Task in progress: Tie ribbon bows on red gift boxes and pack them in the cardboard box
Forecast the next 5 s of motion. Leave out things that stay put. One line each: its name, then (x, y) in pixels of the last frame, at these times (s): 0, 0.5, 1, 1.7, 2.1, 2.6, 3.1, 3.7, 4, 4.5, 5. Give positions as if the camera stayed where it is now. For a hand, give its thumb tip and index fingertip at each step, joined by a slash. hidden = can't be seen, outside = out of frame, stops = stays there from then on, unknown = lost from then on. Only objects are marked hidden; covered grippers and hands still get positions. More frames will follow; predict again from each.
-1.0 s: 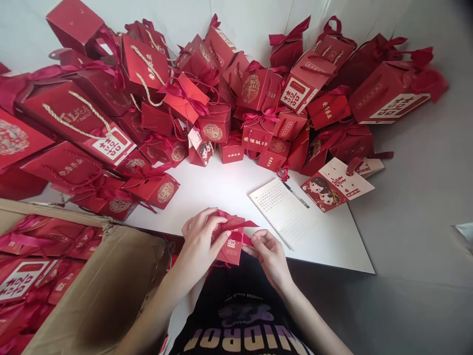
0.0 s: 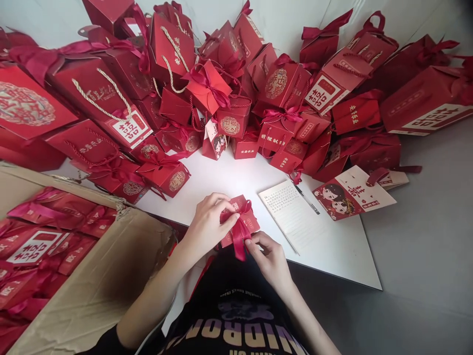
left hand: (235, 213)/(235, 213) (236, 215)/(235, 216) (236, 215)/(237, 215) (236, 215)/(238, 216) (223, 200)/(219, 203) (227, 199)/(223, 205) (221, 209)/(216, 210) (225, 203)/(220, 211) (218, 210)/(215, 219) (219, 209)/(216, 220) (223, 208)/(219, 208)
right hand: (247, 239)/(248, 252) (250, 240)/(256, 257) (238, 261)/(237, 259) (242, 269)/(244, 270) (238, 192)/(256, 212) (254, 209)/(256, 218) (256, 210)/(258, 223) (257, 210)/(259, 222) (256, 212)/(258, 223) (259, 211)/(260, 219) (243, 238)/(250, 217)

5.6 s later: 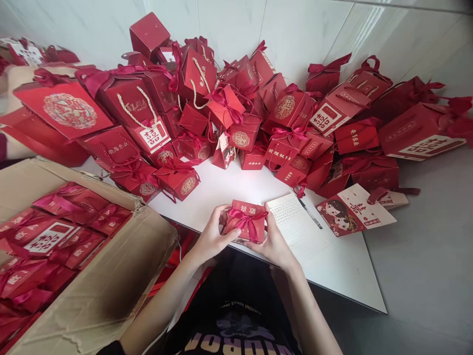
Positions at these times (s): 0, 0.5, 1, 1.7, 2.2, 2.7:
red gift box with ribbon bow and gold characters: (246, 222) (259, 220) (276, 233) (251, 231) (266, 239) (287, 257)
left hand: (238, 226)/(233, 209) (237, 214)/(237, 223) (291, 282)/(295, 285) (245, 247)/(232, 195) (254, 289)/(233, 204) (286, 299)/(288, 314)
right hand: (244, 241)/(266, 201) (252, 237)/(290, 202) unknown

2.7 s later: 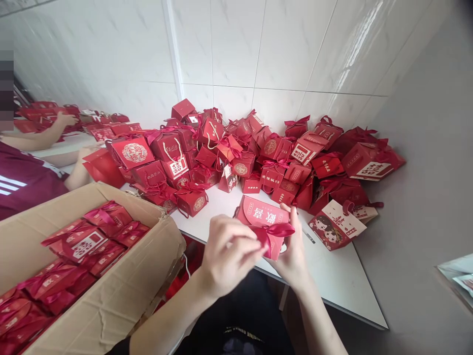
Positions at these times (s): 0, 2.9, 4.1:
lined paper notebook: (288, 234) (288, 234) (280, 242)
black pen: (307, 234) (298, 223) (311, 233)
left hand: (258, 240)/(258, 244) (189, 190)/(188, 197) (273, 224)/(277, 217)
right hand: (259, 240)/(297, 209) (305, 226)/(304, 227) (286, 216)/(292, 224)

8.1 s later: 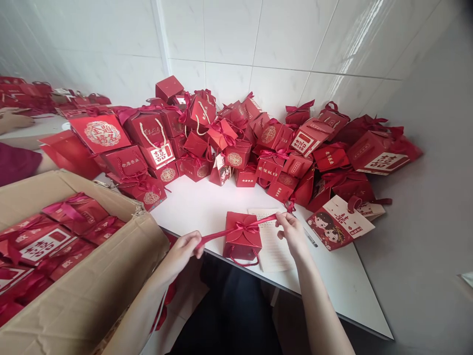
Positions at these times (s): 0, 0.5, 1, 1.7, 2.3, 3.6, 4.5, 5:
left hand: (203, 236)/(197, 249) (155, 202)/(159, 201) (221, 188)/(221, 177) (242, 233)/(238, 229) (241, 223)/(242, 228) (200, 201)/(200, 211) (185, 203)/(179, 205) (195, 212)/(194, 210)
right hand: (276, 211)/(279, 224) (324, 202)/(324, 211) (332, 322)/(309, 323) (246, 229)/(245, 232) (248, 228)/(249, 231) (305, 212)/(301, 220) (263, 232)/(261, 234) (274, 237)/(280, 242)

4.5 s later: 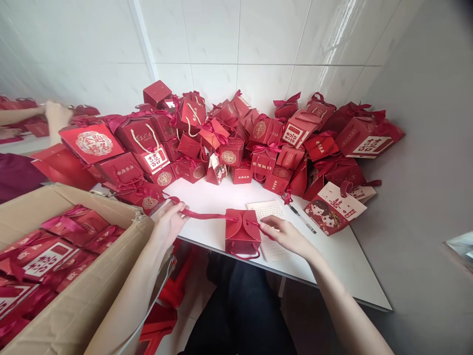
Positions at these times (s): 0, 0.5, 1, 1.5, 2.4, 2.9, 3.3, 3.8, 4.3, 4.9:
red gift box with round gold emblem and cord handle: (242, 232) (242, 232) (242, 233) (243, 232) (242, 231) (241, 232) (241, 234) (242, 239) stops
left hand: (183, 204)/(178, 206) (195, 212)/(193, 210) (206, 212)/(200, 216) (200, 210)/(193, 213) (192, 205)/(185, 210) (177, 191)/(171, 197) (204, 176)/(200, 178) (235, 169)/(237, 165) (242, 165)/(244, 157) (255, 160)/(253, 165)
right hand: (262, 224)/(261, 227) (273, 228)/(280, 232) unknown

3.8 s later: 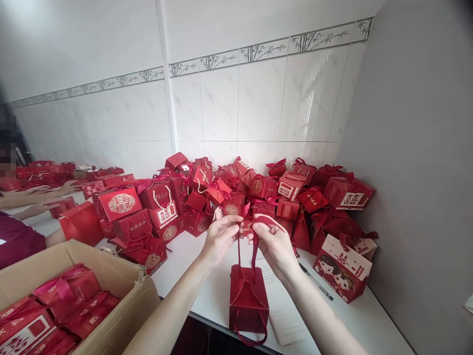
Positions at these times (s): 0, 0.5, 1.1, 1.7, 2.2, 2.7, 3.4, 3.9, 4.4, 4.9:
left hand: (240, 226)/(241, 222) (245, 223)/(247, 215) (255, 218)/(255, 221) (254, 222)/(247, 226) (251, 239)/(253, 242) (226, 234)/(224, 237) (220, 274)/(219, 270) (231, 277)/(221, 293) (230, 288)/(218, 297) (234, 277)/(229, 285)
right hand: (253, 225)/(253, 221) (252, 226)/(252, 234) (260, 213)/(259, 216) (251, 249)/(252, 246) (252, 241)/(246, 237) (273, 229)/(278, 218) (283, 276)/(283, 278) (265, 288)/(273, 295) (271, 288)/(277, 297) (245, 275)/(243, 280)

